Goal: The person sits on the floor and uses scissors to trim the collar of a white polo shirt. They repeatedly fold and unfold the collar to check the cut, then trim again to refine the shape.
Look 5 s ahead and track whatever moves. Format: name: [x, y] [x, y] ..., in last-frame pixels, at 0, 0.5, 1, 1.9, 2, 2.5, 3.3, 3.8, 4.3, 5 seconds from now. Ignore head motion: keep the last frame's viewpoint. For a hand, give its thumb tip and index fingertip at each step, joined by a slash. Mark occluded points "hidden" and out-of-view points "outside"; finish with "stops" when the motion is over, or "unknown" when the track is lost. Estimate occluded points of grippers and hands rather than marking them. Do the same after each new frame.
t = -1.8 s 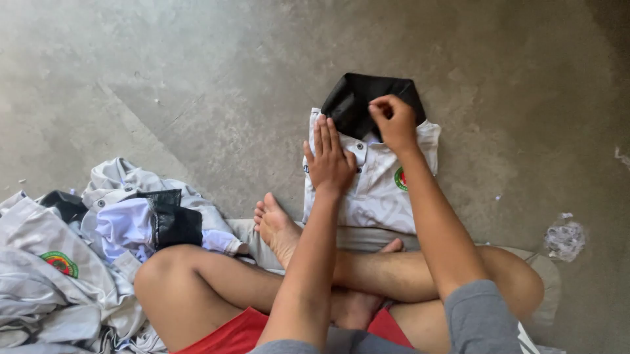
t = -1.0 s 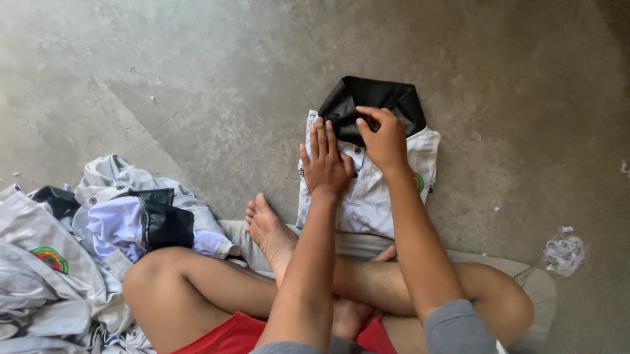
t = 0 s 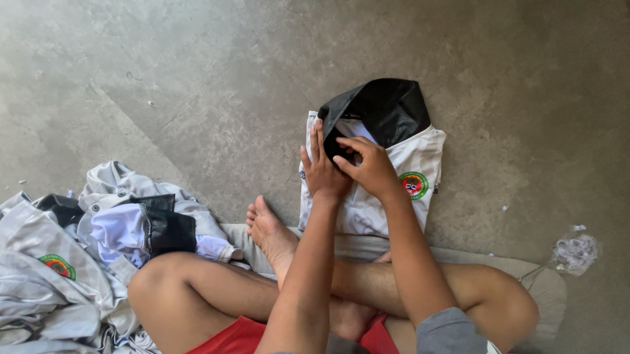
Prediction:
white polo shirt with black collar: [372, 163] [374, 162] [373, 166] [378, 175] [384, 183] [374, 181] [364, 186] stops
left hand: [353, 155]/[333, 129] [355, 163]/[321, 127] [354, 163]/[323, 127] [389, 170]/[390, 157] [389, 182]/[396, 165] [327, 206]/[314, 188] [330, 226]/[313, 202] [330, 241]/[317, 237] [317, 263]/[307, 256] [316, 183]/[305, 176]
right hand: [335, 160]/[335, 139] [364, 133]/[353, 116] [386, 128]/[389, 115] [395, 172]/[396, 149] [391, 183]/[395, 153] [378, 213]/[389, 179] [401, 225]/[414, 204] [354, 260]/[362, 251] [326, 288]/[353, 268] [399, 242]/[410, 229]

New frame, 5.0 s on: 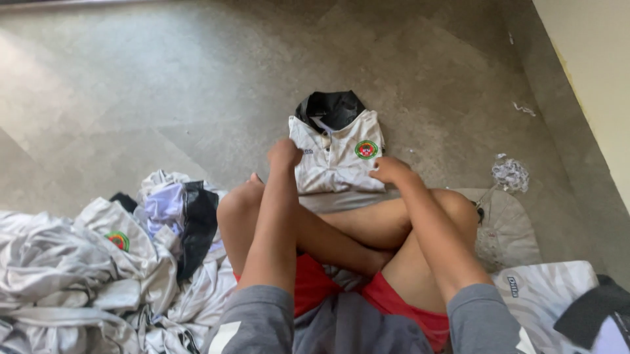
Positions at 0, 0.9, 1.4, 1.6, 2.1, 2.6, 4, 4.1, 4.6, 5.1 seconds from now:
left hand: [301, 153]/[293, 153] [290, 126]/[289, 127] [293, 126]/[290, 127] [293, 122]/[287, 122] [281, 129]/[282, 132] [282, 123]/[284, 128] [299, 166]/[291, 170] [302, 171]/[291, 173] [294, 173]/[282, 173] [288, 151]/[281, 148]
right hand: [367, 172]/[375, 169] [365, 120]/[373, 117] [370, 120]/[370, 117] [369, 123]/[371, 119] [370, 119]/[373, 118] [370, 120]/[373, 119] [363, 154]/[372, 157] [357, 169]/[373, 161] [371, 162]/[382, 156] [371, 145]/[378, 141]

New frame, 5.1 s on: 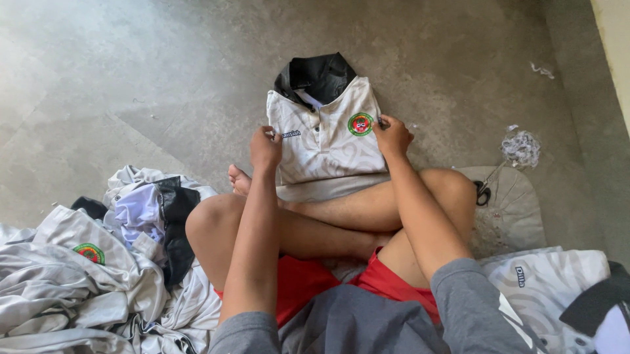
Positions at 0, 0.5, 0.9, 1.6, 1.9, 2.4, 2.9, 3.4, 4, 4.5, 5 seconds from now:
left hand: [279, 135]/[270, 130] [282, 132]/[275, 131] [305, 121]/[298, 106] [312, 120]/[298, 104] [313, 121]/[302, 99] [312, 119]/[302, 96] [310, 118]/[300, 97] [312, 122]/[302, 97] [315, 89]/[310, 95] [407, 126]/[411, 120] [473, 195]/[465, 192]
right hand: [373, 123]/[381, 118] [370, 122]/[371, 125] [358, 103]/[351, 91] [279, 91]/[295, 81] [308, 65]/[310, 69] [296, 58]/[296, 58] [317, 7]/[320, 11] [324, 47]/[326, 51] [326, 113]/[325, 110] [436, 107]/[444, 98] [474, 187]/[478, 196]

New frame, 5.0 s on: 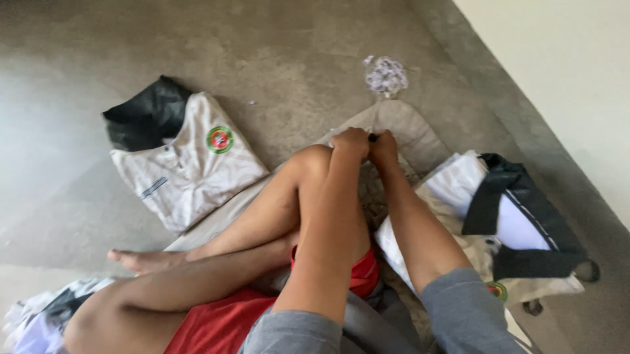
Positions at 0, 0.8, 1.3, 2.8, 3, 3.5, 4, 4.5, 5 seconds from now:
black-handled scissors: [376, 128] [201, 42] [139, 84] [130, 95] [130, 101] [131, 103] [128, 104] stops
left hand: [363, 146]/[358, 144] [120, 104]/[107, 100] [109, 81]/[100, 89] [105, 98]/[103, 95] [100, 98]/[102, 95] [94, 98]/[97, 95] stops
right hand: [360, 138]/[371, 142] [218, 45]/[201, 44] [145, 101]/[141, 84] [130, 92]/[136, 104] [127, 99]/[137, 109] [132, 103]/[137, 110] [126, 105]/[131, 111] [124, 107]/[134, 113] [121, 106]/[131, 112]

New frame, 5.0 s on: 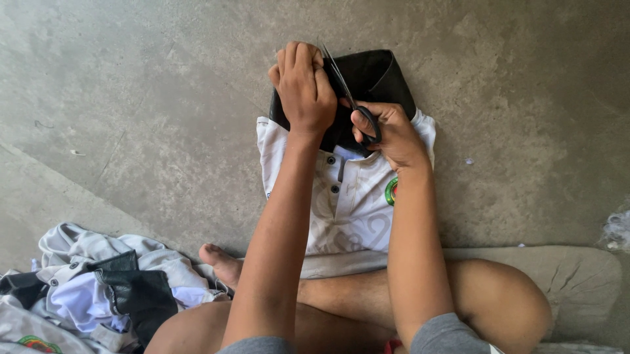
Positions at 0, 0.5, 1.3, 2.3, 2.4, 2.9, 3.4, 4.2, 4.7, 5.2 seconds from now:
white polo shirt with black collar: [344, 157] [337, 162] [337, 162] [337, 162] [337, 162] [337, 162] [345, 163] [345, 160] [343, 156] [339, 108]
black-handled scissors: [352, 103] [369, 92] [531, 191] [509, 184] [498, 186] [506, 176] [516, 195] stops
left hand: [314, 75]/[319, 69] [312, 56]/[317, 56] [518, 215]/[532, 211] [487, 216]/[507, 201] [491, 230]/[495, 220] [268, 184]/[265, 177] [260, 183]/[255, 171] [252, 150]/[257, 148] [281, 171]/[262, 178] [288, 182]/[268, 177]
right hand: [352, 113]/[340, 106] [374, 113]/[360, 91] [550, 235]/[565, 221] [534, 238]/[544, 216] [524, 234]/[530, 213] [509, 230]/[509, 221] [421, 172]/[441, 147] [414, 142]/[429, 110] [417, 151]/[451, 132] [402, 169]/[430, 140]

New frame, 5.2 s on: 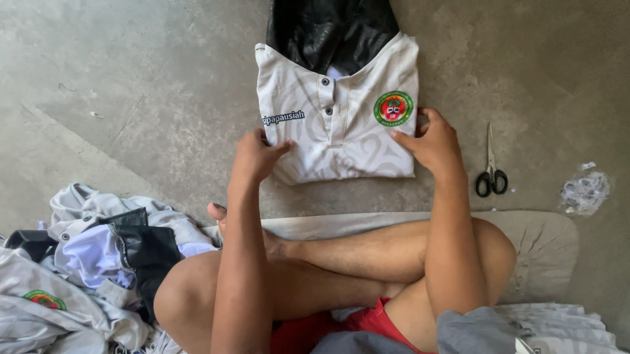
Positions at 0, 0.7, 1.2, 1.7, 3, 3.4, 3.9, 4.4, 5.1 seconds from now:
white polo shirt with black collar: [337, 87] [343, 88] [337, 139] [336, 150] [338, 136] [339, 132] [339, 130] [342, 130] [339, 141]
left hand: [292, 145]/[273, 144] [296, 174]/[280, 162] [300, 218]/[270, 188] [336, 194]/[328, 162] [342, 170]/[332, 137] [303, 137]/[277, 109] [307, 135]/[284, 103] [309, 137]/[286, 104] [293, 110]/[283, 92]
right hand: [391, 136]/[415, 113] [401, 145]/[419, 134] [402, 181]/[416, 159] [374, 170]/[370, 152] [326, 103]/[337, 74] [298, 91]/[316, 70] [291, 91]/[303, 69] [301, 75]/[305, 66] [286, 147]/[288, 141]

